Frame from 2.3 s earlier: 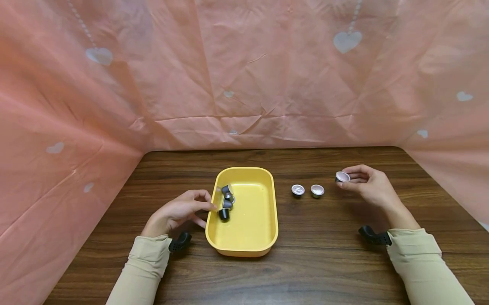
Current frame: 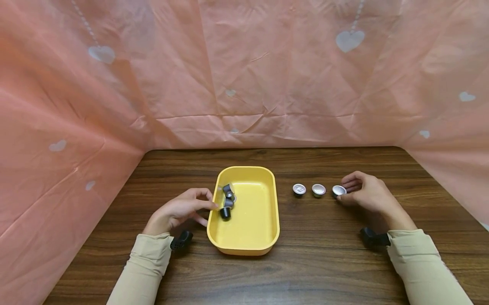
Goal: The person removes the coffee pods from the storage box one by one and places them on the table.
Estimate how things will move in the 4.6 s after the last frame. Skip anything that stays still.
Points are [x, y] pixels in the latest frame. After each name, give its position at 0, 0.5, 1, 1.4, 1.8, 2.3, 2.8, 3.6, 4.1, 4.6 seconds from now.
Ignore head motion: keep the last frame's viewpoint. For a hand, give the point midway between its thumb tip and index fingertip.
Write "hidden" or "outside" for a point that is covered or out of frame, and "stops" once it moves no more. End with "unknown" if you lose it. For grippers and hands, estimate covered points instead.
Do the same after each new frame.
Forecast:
right hand: [343, 189] [346, 168] [338, 160] [305, 159] [282, 159] [251, 161] [233, 167] [235, 184] stops

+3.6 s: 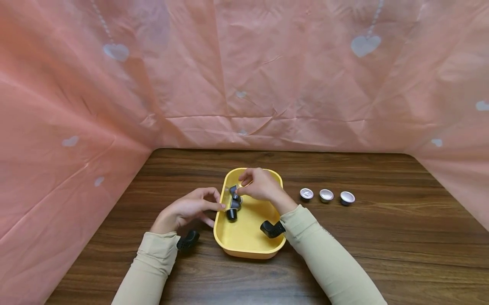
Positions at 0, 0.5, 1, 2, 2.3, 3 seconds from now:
blue-gray coffee pod: [233, 190] [233, 190] [233, 189] [234, 191] [234, 190] [242, 179]
right hand: [242, 186] [241, 186] [242, 188] [241, 192] [242, 190] [248, 178]

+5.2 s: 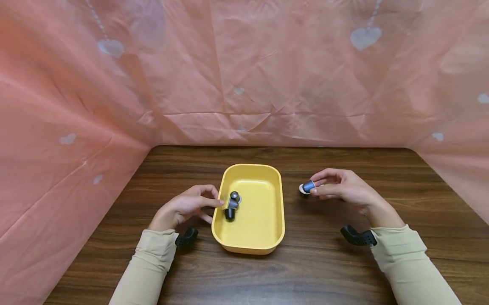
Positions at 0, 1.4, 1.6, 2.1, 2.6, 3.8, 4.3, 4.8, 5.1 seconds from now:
blue-gray coffee pod: [309, 186] [308, 208] stops
right hand: [316, 186] [310, 211] [310, 211] [312, 210] [316, 205] [291, 172] [252, 172] [238, 179] [235, 194]

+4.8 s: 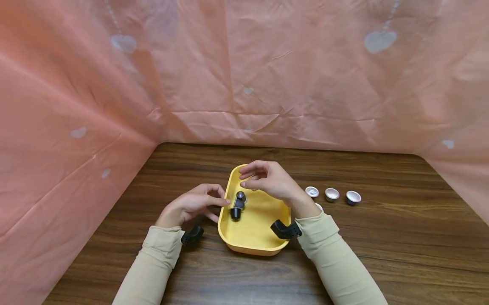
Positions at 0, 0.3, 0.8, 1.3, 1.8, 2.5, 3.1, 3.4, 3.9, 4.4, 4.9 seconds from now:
dark gray coffee pod: [239, 204] [239, 204] [239, 204] [236, 203] [236, 205] [239, 196] [242, 189] [240, 188] [251, 187] [276, 185] [311, 187]
right hand: [245, 179] [241, 194] [240, 204] [238, 206] [238, 207] [241, 197] [244, 192] [242, 189] [254, 187] [281, 186] [315, 186]

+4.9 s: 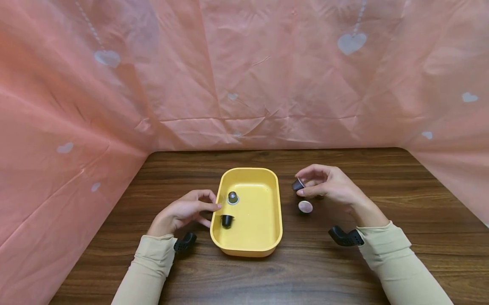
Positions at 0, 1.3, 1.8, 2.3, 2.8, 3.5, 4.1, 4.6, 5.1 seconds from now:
dark gray coffee pod: [298, 185] [326, 203] [325, 206] stops
right hand: [303, 184] [328, 208] [327, 211] [328, 207] [328, 188] [333, 174] [292, 176] [253, 168] [234, 181]

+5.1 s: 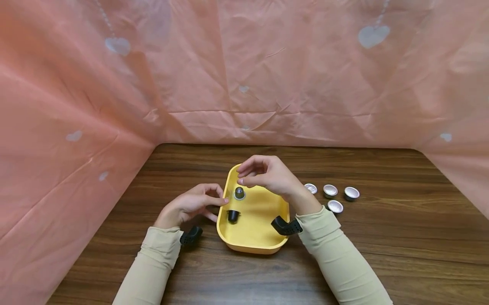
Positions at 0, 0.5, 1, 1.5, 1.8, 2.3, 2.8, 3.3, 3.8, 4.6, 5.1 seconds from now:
black coffee pod: [233, 216] [233, 216] [231, 217] [231, 217] [231, 220] [231, 221] [236, 211] [240, 198] [244, 198] [267, 197] [304, 197]
right hand: [243, 178] [239, 204] [235, 214] [235, 216] [235, 221] [236, 221] [241, 211] [247, 199] [251, 198] [274, 198] [310, 197]

